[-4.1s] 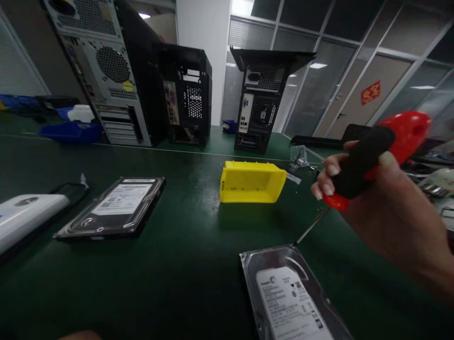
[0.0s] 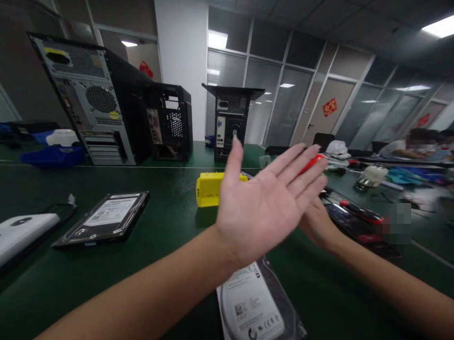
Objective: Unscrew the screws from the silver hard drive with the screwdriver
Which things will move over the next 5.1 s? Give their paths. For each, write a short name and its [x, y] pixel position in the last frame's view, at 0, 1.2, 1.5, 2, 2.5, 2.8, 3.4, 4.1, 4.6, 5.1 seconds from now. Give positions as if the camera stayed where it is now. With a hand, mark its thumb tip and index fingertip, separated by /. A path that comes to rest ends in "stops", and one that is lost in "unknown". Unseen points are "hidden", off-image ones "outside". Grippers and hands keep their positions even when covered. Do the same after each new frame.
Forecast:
red and black screwdriver: [310, 164] [346, 190] [308, 204] [308, 209] stops
small screw: hidden hidden hidden hidden hidden hidden hidden [269, 236] [270, 266] [270, 269]
left hand: [257, 146]/[305, 137] [235, 184]/[244, 186] [246, 209]/[250, 210] [250, 228]/[255, 227] [248, 227]/[255, 225] [251, 233]/[259, 227] [251, 232]/[257, 229] [249, 230]/[255, 232] stops
right hand: [288, 187]/[277, 176] [324, 178]/[314, 180] [296, 201]/[297, 200] [294, 206]/[295, 194] [285, 208]/[279, 203] [286, 209]/[285, 202] [288, 208]/[290, 202] [283, 237]/[274, 235] [283, 267]/[276, 271] [284, 270]/[277, 273]

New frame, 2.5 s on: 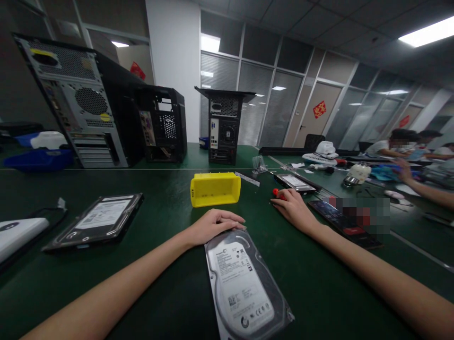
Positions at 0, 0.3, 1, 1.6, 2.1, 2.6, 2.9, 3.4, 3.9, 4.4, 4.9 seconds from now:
small screw: hidden hidden hidden [261, 232] [262, 260] stops
right hand: [276, 206]/[271, 202] [277, 207]/[277, 200] [279, 206]/[281, 200] [272, 231]/[265, 230] [272, 259]/[266, 263] [273, 261]/[267, 265] [271, 261]/[267, 263] [278, 264]/[270, 269] [280, 261]/[267, 268] [281, 261]/[268, 268] [281, 259]/[267, 265]

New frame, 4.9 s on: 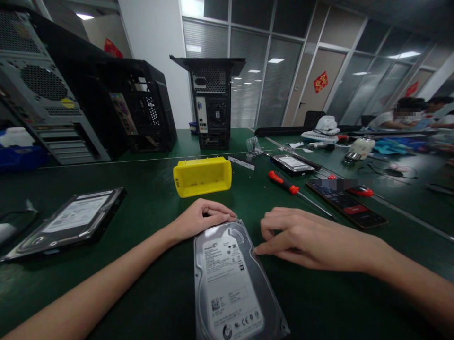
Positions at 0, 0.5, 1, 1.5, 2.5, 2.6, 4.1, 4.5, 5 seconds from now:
red and black screwdriver: [291, 188] [291, 188] [291, 188] [287, 184] [311, 175] [311, 178] [302, 188] [297, 190] [290, 194]
left hand: [230, 218]/[236, 217] [230, 218]/[236, 217] [230, 218]/[236, 217] [224, 204]/[213, 208] [255, 263]/[262, 254] [254, 263]/[261, 254] [255, 264]/[259, 253] [257, 265]/[258, 253] [263, 275]/[260, 256]
right hand: [271, 253]/[256, 259] [273, 253]/[257, 259] [280, 193]/[273, 188] [286, 190]/[287, 183] [298, 175]/[296, 155] [298, 180]/[296, 156] [286, 200]/[292, 173] [275, 201]/[284, 177] [269, 207]/[265, 181]

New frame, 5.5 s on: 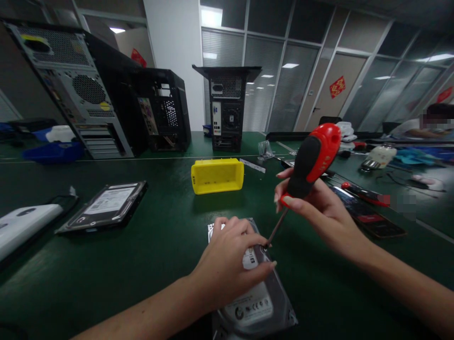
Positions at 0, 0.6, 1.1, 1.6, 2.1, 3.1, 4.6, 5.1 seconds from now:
red and black screwdriver: [299, 185] [302, 190] [305, 191] [298, 189] [296, 191] [279, 187] [282, 187] [290, 185]
left hand: [275, 267]/[270, 250] [274, 267]/[271, 250] [274, 265]/[270, 248] [275, 266]/[271, 250] [275, 267]/[271, 252] [275, 245]/[258, 247] [277, 249]/[268, 250] [277, 247]/[270, 251]
right hand: [288, 201]/[281, 178] [288, 207]/[279, 183] [289, 211]/[285, 189] [289, 205]/[277, 174] [273, 214]/[265, 201] [271, 215]/[255, 196] [284, 201]/[271, 191] [286, 203]/[273, 186]

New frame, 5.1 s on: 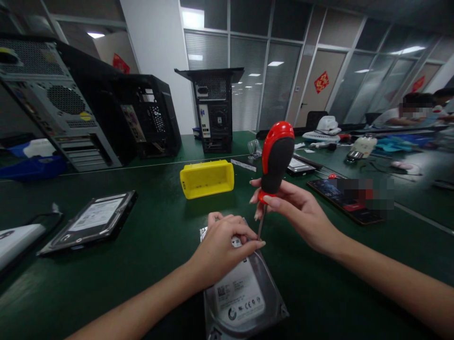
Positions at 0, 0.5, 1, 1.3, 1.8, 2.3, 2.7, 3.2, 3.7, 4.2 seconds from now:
red and black screwdriver: [270, 184] [271, 186] [274, 187] [277, 185] [280, 186] [283, 190] [277, 186] [280, 187] [280, 186] [284, 185]
right hand: [267, 202]/[255, 186] [264, 206]/[254, 193] [264, 211]/[259, 195] [281, 187]/[259, 167] [274, 195]/[268, 175] [273, 205]/[270, 181] [273, 194]/[259, 176] [288, 185]/[270, 177] [282, 188]/[268, 175] [270, 187]/[272, 178]

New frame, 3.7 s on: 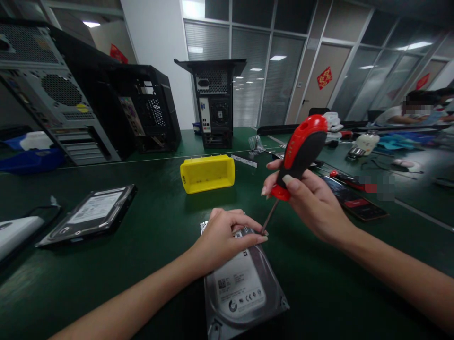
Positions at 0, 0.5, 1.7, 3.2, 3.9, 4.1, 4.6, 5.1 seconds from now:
red and black screwdriver: [286, 178] [290, 178] [281, 178] [304, 179] [305, 180] [304, 181] stops
left hand: [266, 238]/[265, 236] [268, 240]/[266, 240] [277, 282]/[266, 235] [244, 207]/[248, 206] [241, 207]/[245, 198] [236, 201]/[241, 196] [239, 206]/[244, 202] [241, 206]/[245, 201]
right hand: [288, 181]/[273, 168] [276, 179]/[277, 171] [289, 147]/[282, 115] [324, 144]/[308, 126] [312, 152]/[305, 132] [331, 140]/[303, 133] [321, 146]/[306, 147] [320, 144]/[302, 138]

